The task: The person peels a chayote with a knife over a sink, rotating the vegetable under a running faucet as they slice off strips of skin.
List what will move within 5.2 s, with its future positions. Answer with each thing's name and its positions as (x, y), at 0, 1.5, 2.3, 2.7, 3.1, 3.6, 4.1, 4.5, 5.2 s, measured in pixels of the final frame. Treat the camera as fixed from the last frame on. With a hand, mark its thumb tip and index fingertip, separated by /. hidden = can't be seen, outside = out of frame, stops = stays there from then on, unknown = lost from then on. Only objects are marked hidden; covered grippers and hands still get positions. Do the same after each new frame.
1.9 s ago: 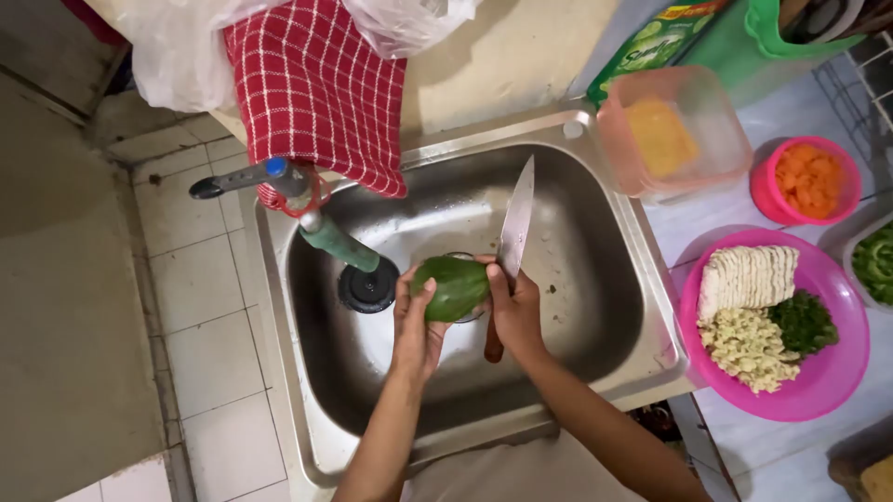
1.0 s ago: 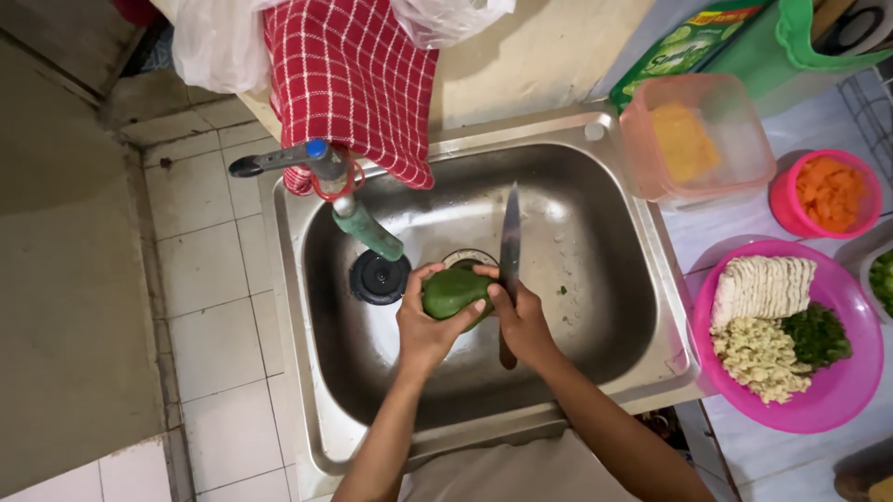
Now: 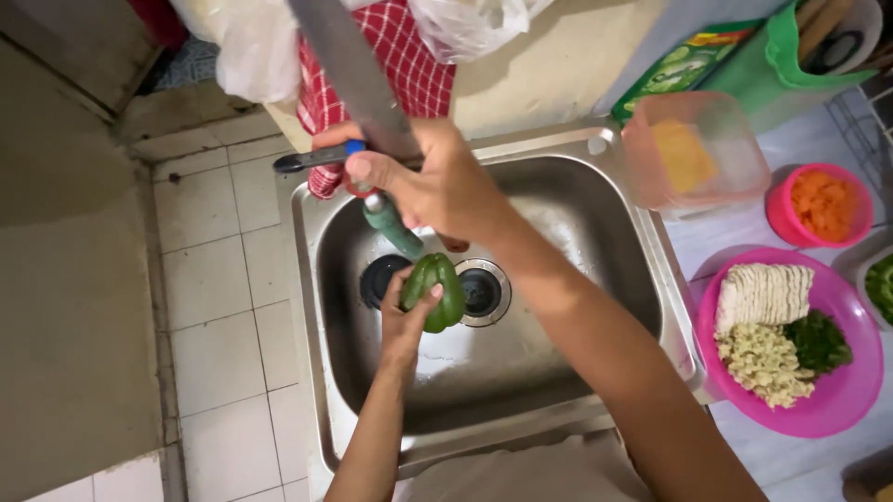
green chayote: (434, 291) (429, 290) (430, 299) (429, 304) (426, 301) (416, 294) (398, 279) (397, 280) (422, 305)
kitchen knife with wooden handle: (391, 128) (500, 142) (454, 312) (460, 319) (459, 317) (451, 309) (438, 296) (432, 298) (444, 316)
faucet lever with black tip and blue cap: (320, 156) (338, 168) stops
left hand: (438, 288)/(426, 271) (438, 290)/(418, 263) (446, 320)/(418, 287) (442, 322)/(419, 284) (447, 323)/(418, 283) (444, 312)/(402, 280) (434, 299)/(383, 269) (434, 299)/(380, 271) (440, 336)/(430, 278)
right hand: (346, 159)/(319, 141) (452, 167)/(434, 149) (442, 325)/(450, 267) (441, 345)/(446, 271) (439, 346)/(445, 272) (432, 333)/(438, 264) (419, 316)/(445, 285) (413, 318)/(427, 265) (425, 346)/(428, 270)

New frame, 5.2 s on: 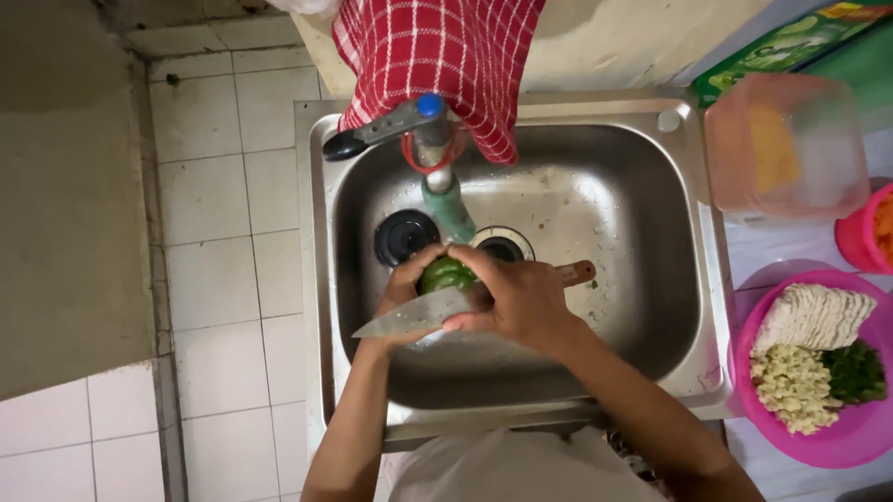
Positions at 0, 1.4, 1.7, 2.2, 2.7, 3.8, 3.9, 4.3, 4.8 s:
green chayote: (448, 280) (440, 265) (436, 264) (446, 269) (447, 268) (451, 268) (453, 269) (442, 267) (442, 266)
kitchen knife with wooden handle: (473, 298) (430, 225) (477, 245) (512, 239) (503, 264) (521, 252) (521, 249) (506, 251) (508, 248)
left hand: (466, 319)/(459, 249) (462, 283)/(431, 234) (463, 283)/(436, 231) (468, 276)/(453, 245) (469, 289)/(446, 244) (474, 289)/(448, 241) (478, 290)/(451, 243) (469, 284)/(439, 238) (469, 283)/(438, 237)
right hand: (448, 330)/(459, 242) (443, 240)/(444, 209) (472, 240)/(459, 237) (481, 239)/(477, 227) (479, 261)/(473, 241) (479, 266)/(475, 249) (476, 264)/(473, 247) (467, 264)/(464, 247) (466, 263)/(462, 246)

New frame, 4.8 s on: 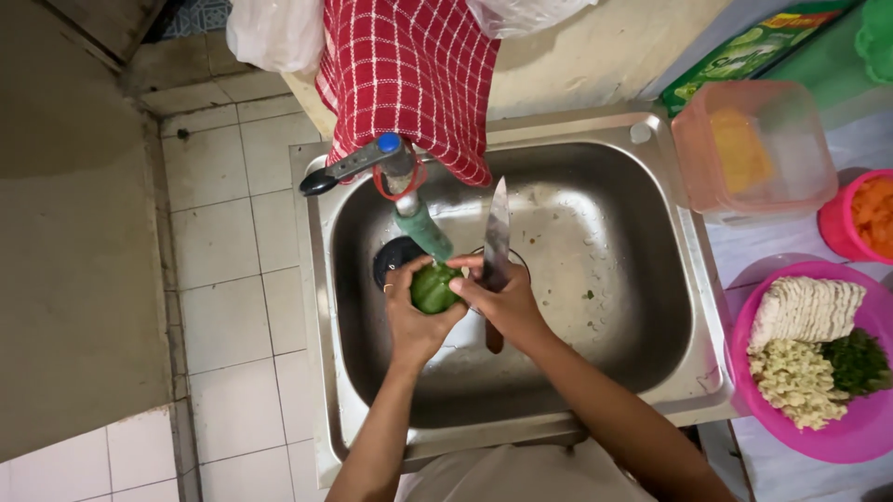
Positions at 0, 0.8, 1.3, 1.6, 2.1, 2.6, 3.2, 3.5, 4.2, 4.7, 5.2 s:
kitchen knife with wooden handle: (495, 265) (500, 274) (501, 278) (500, 276) (500, 277) (501, 277) (496, 283) (499, 287) (498, 286) (494, 289) (487, 274)

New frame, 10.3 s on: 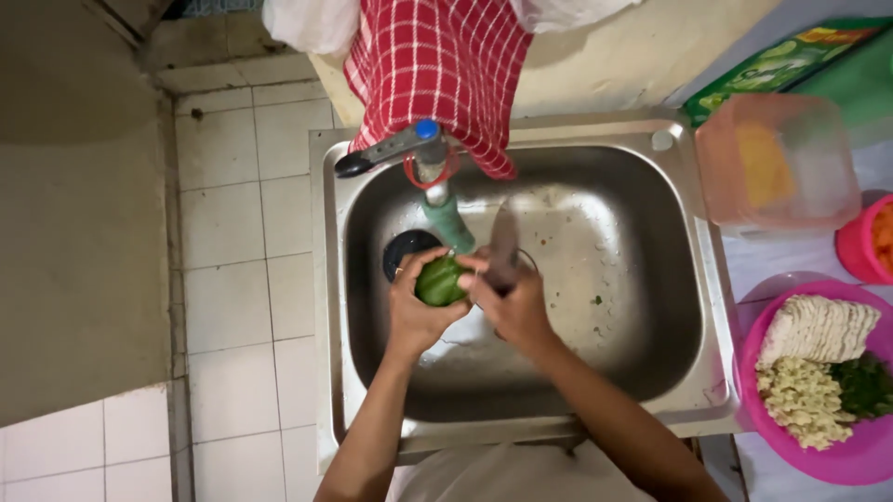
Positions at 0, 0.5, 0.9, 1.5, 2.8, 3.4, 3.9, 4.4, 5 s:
kitchen knife with wooden handle: (502, 268) (502, 263) (507, 253) (503, 262) (505, 275) (507, 281) (509, 283) (512, 273) (534, 245)
small green chayote tip: hidden hidden hidden hidden (470, 271) (471, 270) (472, 273) (475, 273) (490, 259)
left hand: (468, 297)/(446, 252) (469, 298)/(446, 253) (468, 299)/(445, 253) (470, 298)/(447, 251) (468, 295)/(442, 250) (469, 300)/(448, 251) (471, 298)/(447, 249) (470, 297)/(446, 248) (437, 265)/(425, 245)
right hand: (467, 279)/(470, 258) (465, 277)/(466, 258) (468, 274)/(469, 259) (466, 277)/(471, 259) (469, 284)/(471, 264) (470, 284)/(472, 263) (470, 281)/(473, 259) (475, 281)/(476, 261) (501, 267)/(506, 248)

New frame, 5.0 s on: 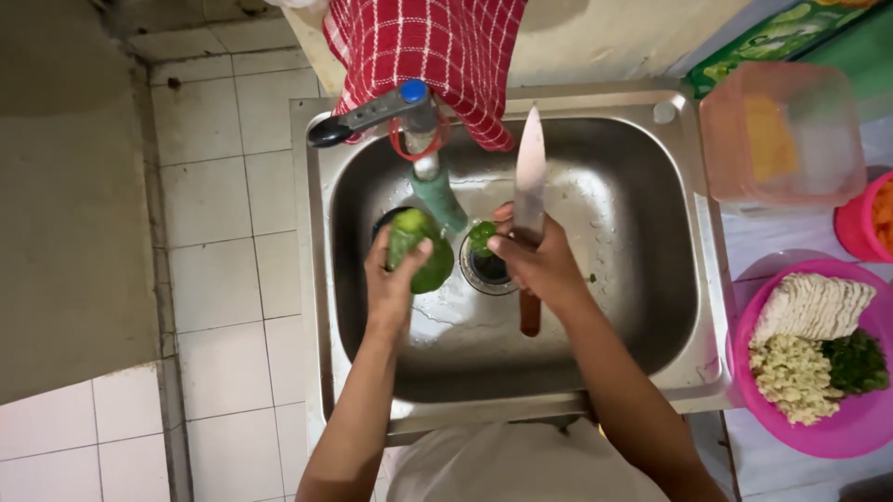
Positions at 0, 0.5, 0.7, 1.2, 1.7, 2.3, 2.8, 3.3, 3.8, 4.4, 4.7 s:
green chayote: (420, 252) (412, 250) (425, 248) (460, 260) (414, 239) (427, 244) (437, 252) (439, 259) (447, 264) (452, 268) (455, 270)
kitchen knife with wooden handle: (529, 223) (502, 267) (509, 252) (515, 261) (487, 269) (461, 295) (472, 298) (479, 312) (479, 315) (479, 322) (481, 322)
small green chayote tip: (483, 237) (460, 284) (457, 293) (457, 293) (457, 293) hidden hidden hidden hidden hidden hidden
left hand: (427, 243)/(415, 223) (381, 229)/(406, 223) (387, 226)/(424, 226) (429, 231)/(450, 232) (371, 216)/(424, 221) (372, 222)/(427, 219) (402, 222)/(438, 225) (407, 227)/(439, 229) (417, 227)/(455, 232) (423, 234)/(465, 237) (426, 235)/(470, 244)
right hand: (494, 246)/(500, 226) (479, 273)/(474, 271) (474, 271)/(472, 248) (484, 285)/(484, 238) (471, 264)/(465, 231) (457, 312)/(468, 235) (465, 318)/(477, 243) (467, 322)/(477, 247) (466, 329)/(484, 249) (467, 335)/(491, 257) (467, 336)/(493, 258)

